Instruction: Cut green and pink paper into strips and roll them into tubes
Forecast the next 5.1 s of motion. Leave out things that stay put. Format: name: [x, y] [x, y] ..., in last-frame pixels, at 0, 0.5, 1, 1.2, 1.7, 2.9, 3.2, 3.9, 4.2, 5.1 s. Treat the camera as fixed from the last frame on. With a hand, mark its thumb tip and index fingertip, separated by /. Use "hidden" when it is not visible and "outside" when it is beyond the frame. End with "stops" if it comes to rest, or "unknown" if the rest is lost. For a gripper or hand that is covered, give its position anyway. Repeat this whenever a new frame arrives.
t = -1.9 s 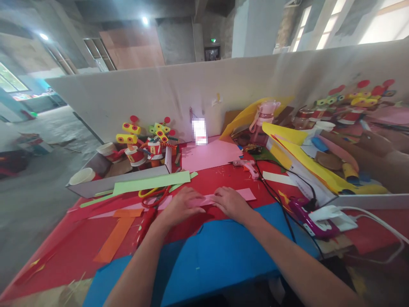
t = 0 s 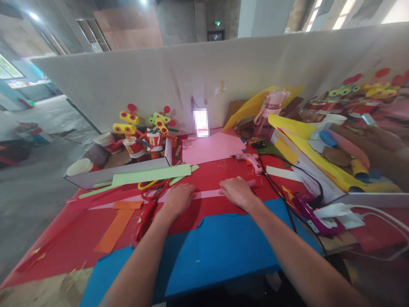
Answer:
folded pink paper strip: [208, 194] [209, 193] [211, 194] [212, 193] [212, 193] [220, 192] [219, 192] [220, 192] [222, 191] [217, 191]
left hand: [193, 192]/[191, 197] [193, 191]/[192, 195] [193, 191]/[193, 195] [193, 191]/[193, 195] [193, 191]/[193, 196] [204, 198]/[220, 194] [203, 197]/[219, 194] [213, 204]/[219, 195] [210, 202]/[220, 195] [212, 204]/[215, 200]
right hand: [220, 191]/[224, 191] [220, 191]/[225, 192] [224, 191]/[229, 193] [227, 192]/[232, 195] [227, 189]/[233, 192] [228, 188]/[233, 190] [224, 189]/[228, 191] [228, 189]/[231, 190] [241, 186]/[243, 188] [216, 210]/[215, 190]

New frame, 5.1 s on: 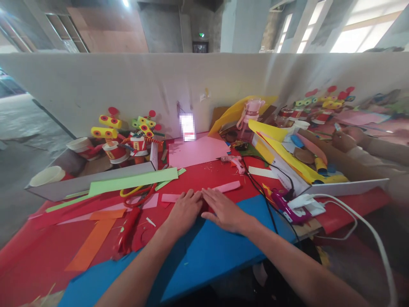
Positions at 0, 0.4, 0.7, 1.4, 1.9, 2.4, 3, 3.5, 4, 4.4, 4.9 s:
folded pink paper strip: [204, 193] [205, 193] [205, 193] [221, 189] [215, 185] [217, 194] [218, 194] [220, 196] [204, 186] [210, 190] [216, 189]
left hand: [200, 206]/[203, 202] [187, 207]/[197, 200] [191, 206]/[197, 203] [182, 190]/[187, 190] [186, 189]/[190, 185] [187, 186]/[188, 188] [187, 186]/[184, 186] [187, 184]/[184, 192] [171, 178]/[168, 187] [179, 183]/[175, 189] [181, 185]/[176, 189]
right hand: [204, 211]/[202, 192] [218, 207]/[215, 187] [202, 186]/[199, 179] [188, 192]/[191, 177] [199, 186]/[196, 187] [189, 186]/[195, 193] [188, 187]/[194, 195] [190, 191]/[196, 197] [205, 184]/[212, 189] [220, 166]/[215, 166] [187, 191]/[182, 178]

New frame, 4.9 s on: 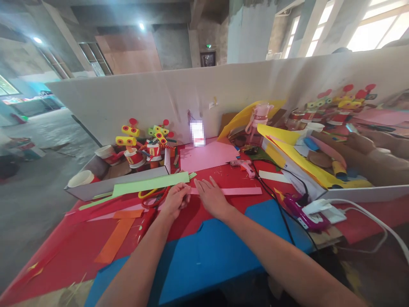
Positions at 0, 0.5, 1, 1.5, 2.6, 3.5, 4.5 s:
folded pink paper strip: [226, 192] [210, 183] [227, 197] [222, 196] [227, 197] [232, 195] [232, 193]
left hand: [193, 187]/[188, 191] [179, 184]/[173, 186] [191, 190]/[189, 194] [187, 215]/[200, 200] [210, 214]/[209, 198] [133, 189]/[136, 192] unknown
right hand: [198, 194]/[194, 181] [238, 183]/[232, 177] [201, 212]/[199, 194] [213, 213]/[209, 197] [206, 195]/[205, 183] [205, 196]/[203, 183] [204, 196]/[202, 190]

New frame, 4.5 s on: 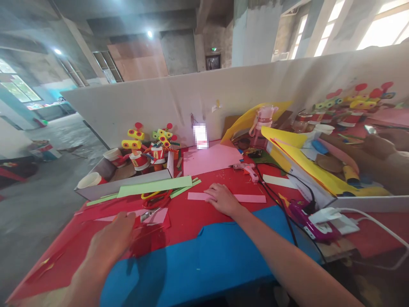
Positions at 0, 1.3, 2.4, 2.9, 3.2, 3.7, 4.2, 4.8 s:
folded pink paper strip: [235, 198] [233, 195] [234, 194] [234, 194] [234, 194] [223, 199] stops
red utility knife: hidden [177, 199] [178, 202] [182, 202] [181, 203] [180, 203] [181, 203] [186, 204]
right hand: [206, 200]/[204, 194] [208, 193]/[203, 195] [208, 193]/[201, 192] [210, 192]/[201, 192] [208, 192]/[202, 192] [212, 192]/[205, 192] stops

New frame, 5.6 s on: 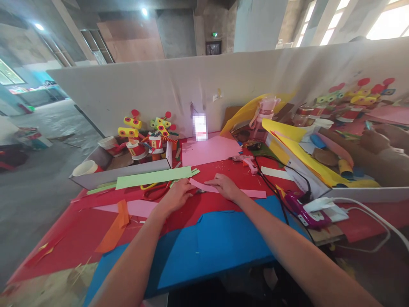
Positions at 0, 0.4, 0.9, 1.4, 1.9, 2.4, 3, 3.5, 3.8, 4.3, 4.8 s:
folded pink paper strip: [223, 191] [217, 187] stops
red utility knife: [189, 193] [187, 189] [189, 189] [189, 190] [192, 190] [196, 191] [196, 191] [195, 191] [196, 191] [199, 190] [201, 192]
left hand: [190, 193]/[198, 192] [187, 189]/[194, 185] [188, 188]/[194, 186] [187, 190]/[194, 187] [190, 190]/[196, 188] [192, 191]/[199, 189] [194, 191]/[201, 188] [193, 191]/[200, 188] [194, 190]/[201, 187] [196, 189]/[203, 187] [199, 191]/[206, 190]
right hand: [211, 184]/[204, 183] [206, 178]/[203, 175] [214, 184]/[206, 183] [214, 183]/[206, 183] [215, 183]/[207, 183] [215, 182]/[207, 183] [215, 182]/[207, 182] [219, 187]/[211, 187] stops

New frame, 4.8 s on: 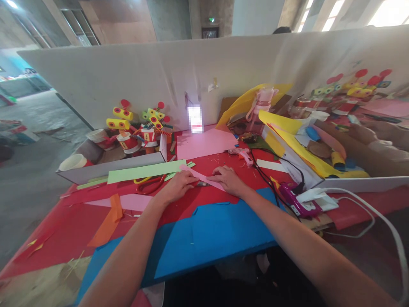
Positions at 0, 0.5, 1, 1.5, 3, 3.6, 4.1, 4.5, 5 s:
folded pink paper strip: [211, 182] [206, 179] stops

